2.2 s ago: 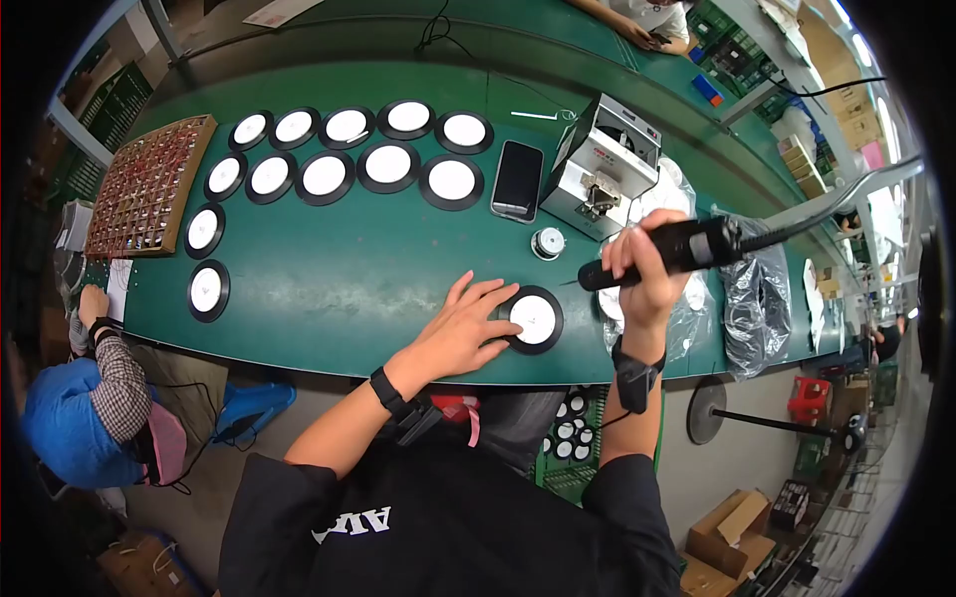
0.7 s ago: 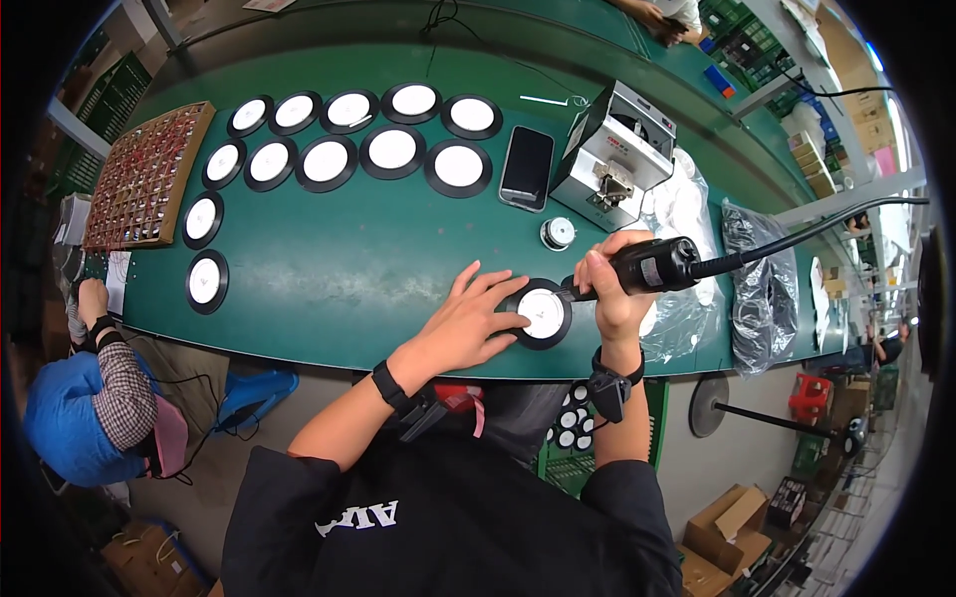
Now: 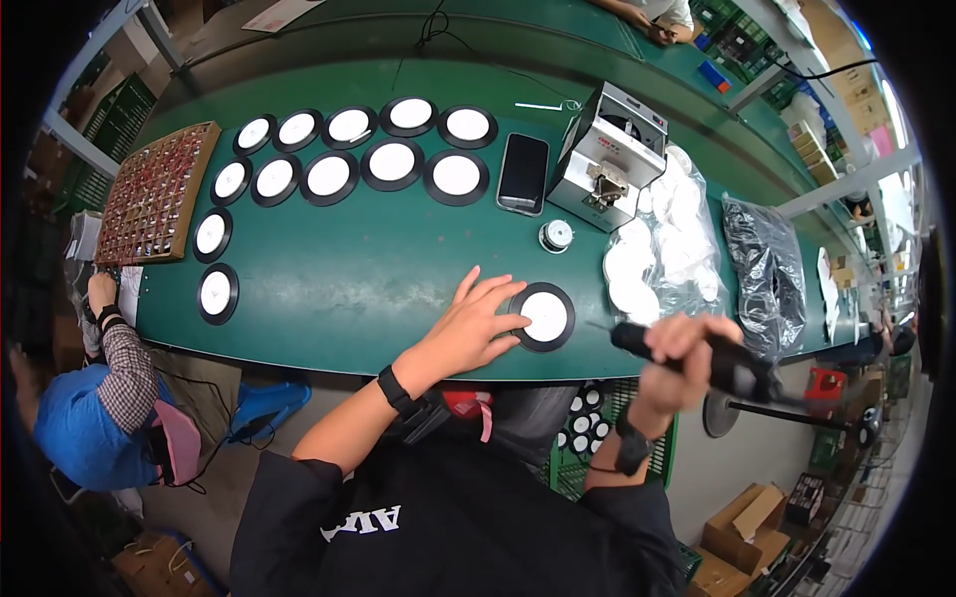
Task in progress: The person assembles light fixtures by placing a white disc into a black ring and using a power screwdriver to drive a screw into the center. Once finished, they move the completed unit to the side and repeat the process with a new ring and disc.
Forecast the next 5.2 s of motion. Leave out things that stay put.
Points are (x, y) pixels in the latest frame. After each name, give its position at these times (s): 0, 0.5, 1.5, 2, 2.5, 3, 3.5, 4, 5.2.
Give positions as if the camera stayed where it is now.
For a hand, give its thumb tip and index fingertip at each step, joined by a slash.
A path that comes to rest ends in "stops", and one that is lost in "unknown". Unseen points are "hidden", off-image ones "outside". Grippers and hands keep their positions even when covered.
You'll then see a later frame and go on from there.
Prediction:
black electric screwdriver: (699, 358) (711, 419) (688, 196) (645, 304) (640, 293) (636, 284) (636, 283) (684, 147) (651, 318)
black ring with white disc: (542, 316) (581, 474) hidden hidden hidden hidden hidden hidden hidden
black ring with white disc: (456, 178) (458, 174) (534, 311) (544, 312) hidden hidden hidden hidden hidden
black ring with white disc: (391, 163) (390, 163) (479, 262) (496, 263) stops
left hand: (514, 343)/(529, 321) (479, 241)/(479, 192) (516, 346)/(532, 324) (523, 349)/(541, 327) unknown
right hand: (701, 346)/(715, 320) (721, 425)/(736, 389) (663, 173)/(671, 164) (609, 290)/(626, 271) unknown

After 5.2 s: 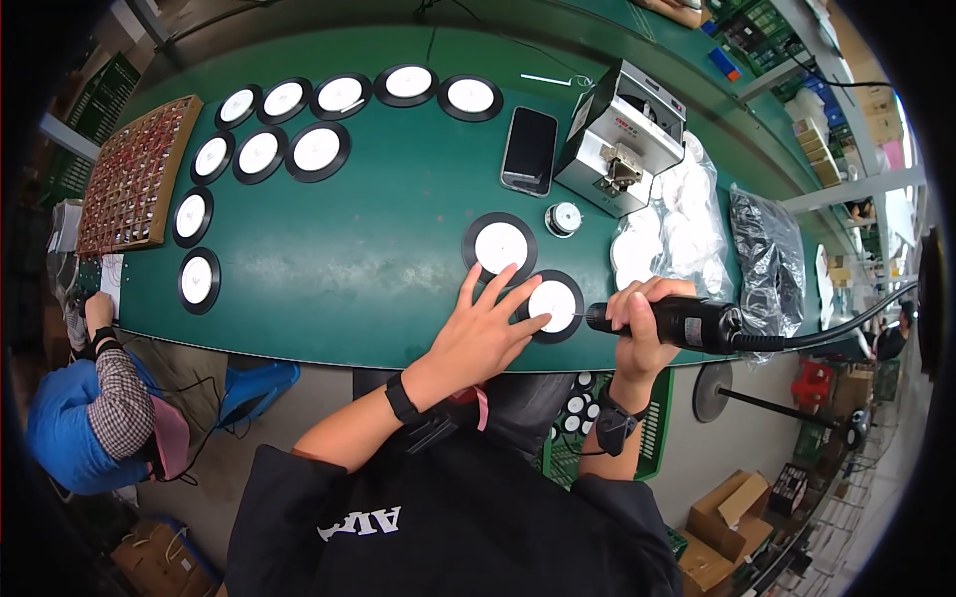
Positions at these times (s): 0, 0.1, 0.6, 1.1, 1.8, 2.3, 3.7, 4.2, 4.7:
black electric screwdriver: (665, 321) (665, 323) (719, 132) (693, 312) (636, 356) (715, 279) (636, 305) (638, 313) (624, 301)
right hand: (630, 294)/(655, 293) (631, 296)/(655, 294) (702, 99)/(713, 92) (679, 289)/(717, 251) (599, 339)/(632, 326) (702, 235)/(723, 231) (603, 281)/(631, 260) (603, 292)/(633, 267) (577, 275)/(613, 263)

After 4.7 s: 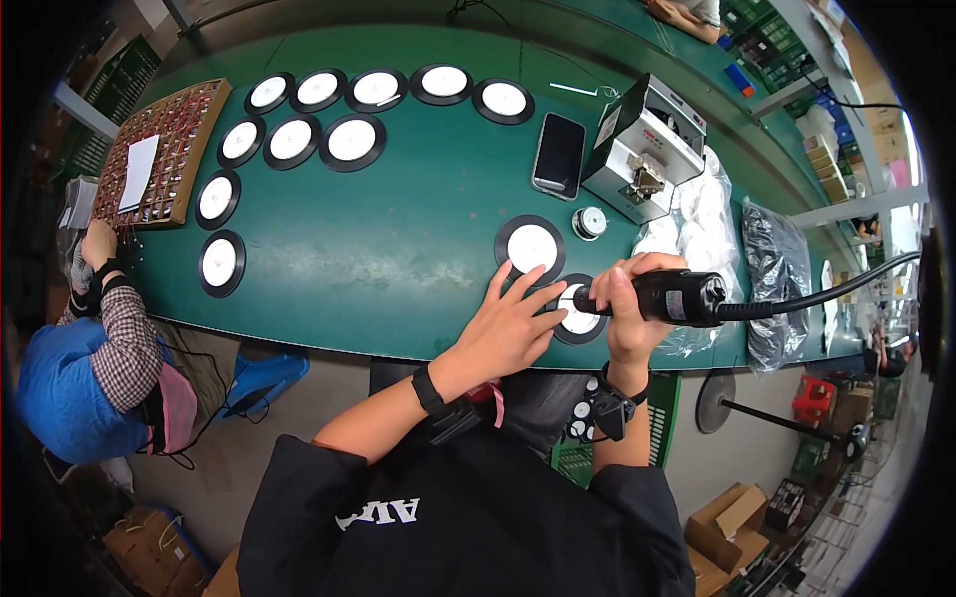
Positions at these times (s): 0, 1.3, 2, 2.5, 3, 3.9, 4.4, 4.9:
black electric screwdriver: (653, 297) (721, 382) (734, 154) (668, 308) (653, 321) (724, 217) (670, 312) (692, 285)
black ring with white disc: (532, 249) (531, 253) (547, 281) (542, 296) (544, 298) (547, 295) (554, 296) (561, 286)
right hand: (610, 271)/(643, 261) (703, 352)/(721, 347) (716, 123)/(727, 126) (646, 296)/(668, 276) (616, 302)/(640, 292) (708, 184)/(719, 182) (644, 287)/(665, 278) (673, 257)/(690, 245)

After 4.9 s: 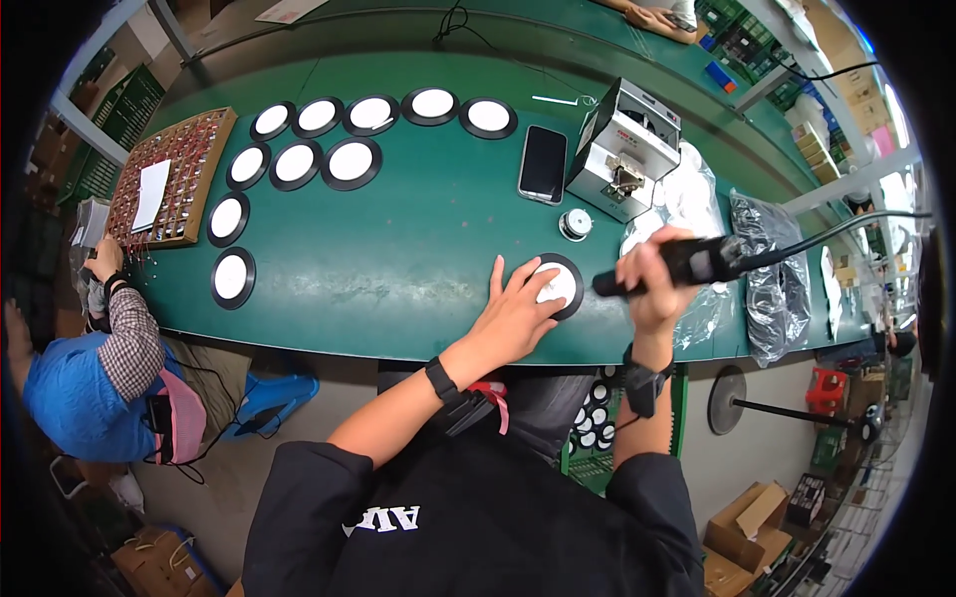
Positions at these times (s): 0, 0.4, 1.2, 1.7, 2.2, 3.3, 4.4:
black electric screwdriver: (672, 267) (697, 138) (652, 285) (704, 228) (703, 161) (689, 129) (662, 290)
right hand: (650, 243)/(666, 230) (676, 111)/(687, 111) (624, 263)/(640, 260) (683, 199)/(696, 185) (678, 123)/(690, 125) (669, 102)/(682, 109) (638, 266)/(658, 256)

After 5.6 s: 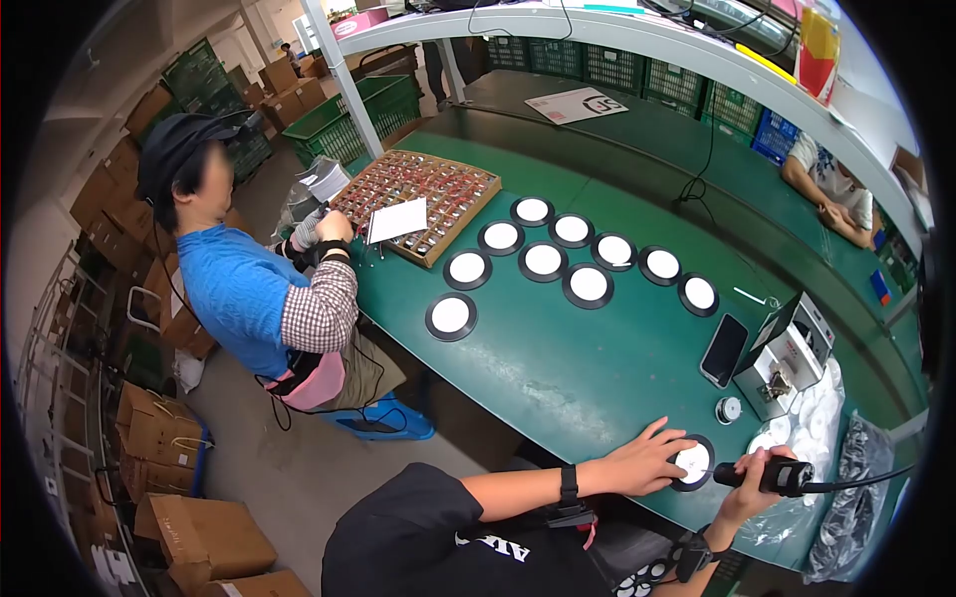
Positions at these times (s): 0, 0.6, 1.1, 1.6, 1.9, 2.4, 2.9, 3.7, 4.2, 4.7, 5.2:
black electric screwdriver: (765, 475) (767, 479) (773, 482) (777, 492) (773, 487) (772, 487) (767, 475) (775, 460) (763, 476) (764, 557) (757, 587)
black ring with white disc: (690, 463) (690, 462) (689, 461) (690, 467) (688, 461) (688, 463) (690, 461) (691, 458) (690, 460) (714, 563) hidden
right hand: (763, 451)/(774, 448) (767, 455)/(777, 453) (771, 459)/(787, 455) (774, 468)/(789, 464) (766, 463)/(782, 459) (764, 461)/(780, 457) (750, 449)/(764, 450) (753, 442)/(770, 439) (740, 454)/(762, 450) (756, 539)/(770, 540) (762, 564)/(771, 566)

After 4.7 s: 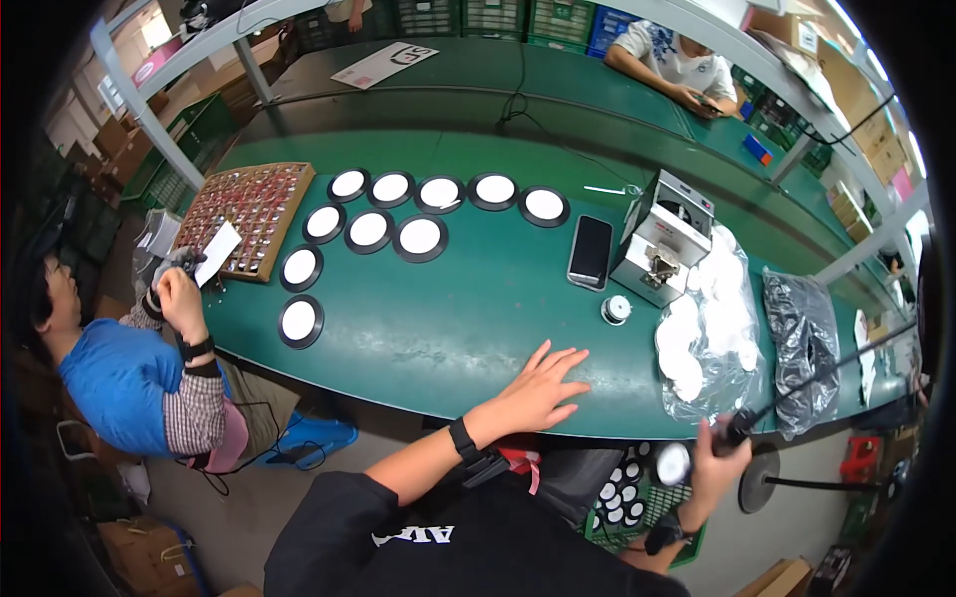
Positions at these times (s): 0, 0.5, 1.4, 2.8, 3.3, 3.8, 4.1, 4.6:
black electric screwdriver: (724, 440) (733, 469) (721, 452) (683, 417) stops
black ring with white disc: (494, 191) (496, 192) (498, 341) (492, 346) (491, 346) (494, 344) stops
left hand: (572, 402)/(587, 382) (523, 226)/(521, 193) (496, 368)/(493, 321) (491, 366)/(485, 324) (476, 369)/(493, 325) (478, 360)/(503, 319) (478, 367)/(501, 324) (507, 374)/(524, 326)
right hand: (707, 426)/(722, 422) (727, 447)/(737, 445) (706, 432)/(721, 427) (665, 398)/(676, 393) (666, 397)/(677, 392) unknown

